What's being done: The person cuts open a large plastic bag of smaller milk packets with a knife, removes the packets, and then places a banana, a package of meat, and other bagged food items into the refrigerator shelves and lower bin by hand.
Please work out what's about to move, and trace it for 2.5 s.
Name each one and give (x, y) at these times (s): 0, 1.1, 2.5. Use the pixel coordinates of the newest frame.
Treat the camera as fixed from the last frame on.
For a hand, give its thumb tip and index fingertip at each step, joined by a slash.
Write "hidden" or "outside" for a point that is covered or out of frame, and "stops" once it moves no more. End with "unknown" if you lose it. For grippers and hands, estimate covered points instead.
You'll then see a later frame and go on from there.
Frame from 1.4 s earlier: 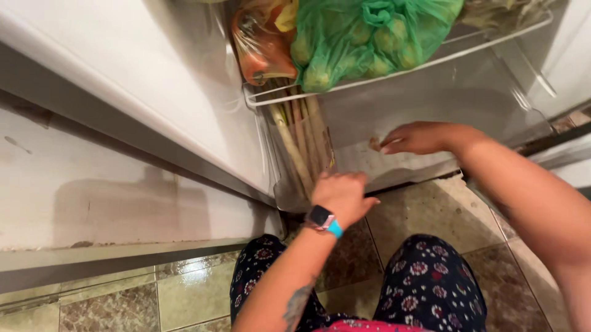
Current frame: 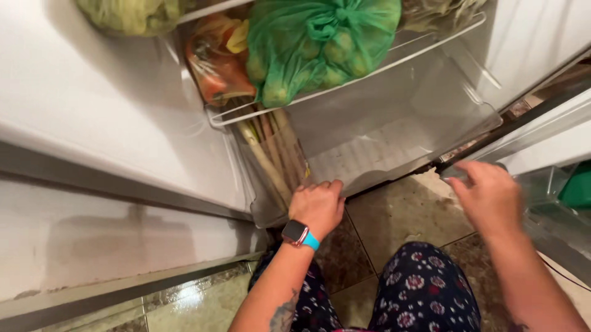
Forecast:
clear plastic crisper bin: (369, 138) (435, 110) hidden
left hand: (341, 201)/(335, 196) (428, 193)/(423, 183) unknown
right hand: (454, 179)/(461, 174) (457, 179)/(481, 149) unknown

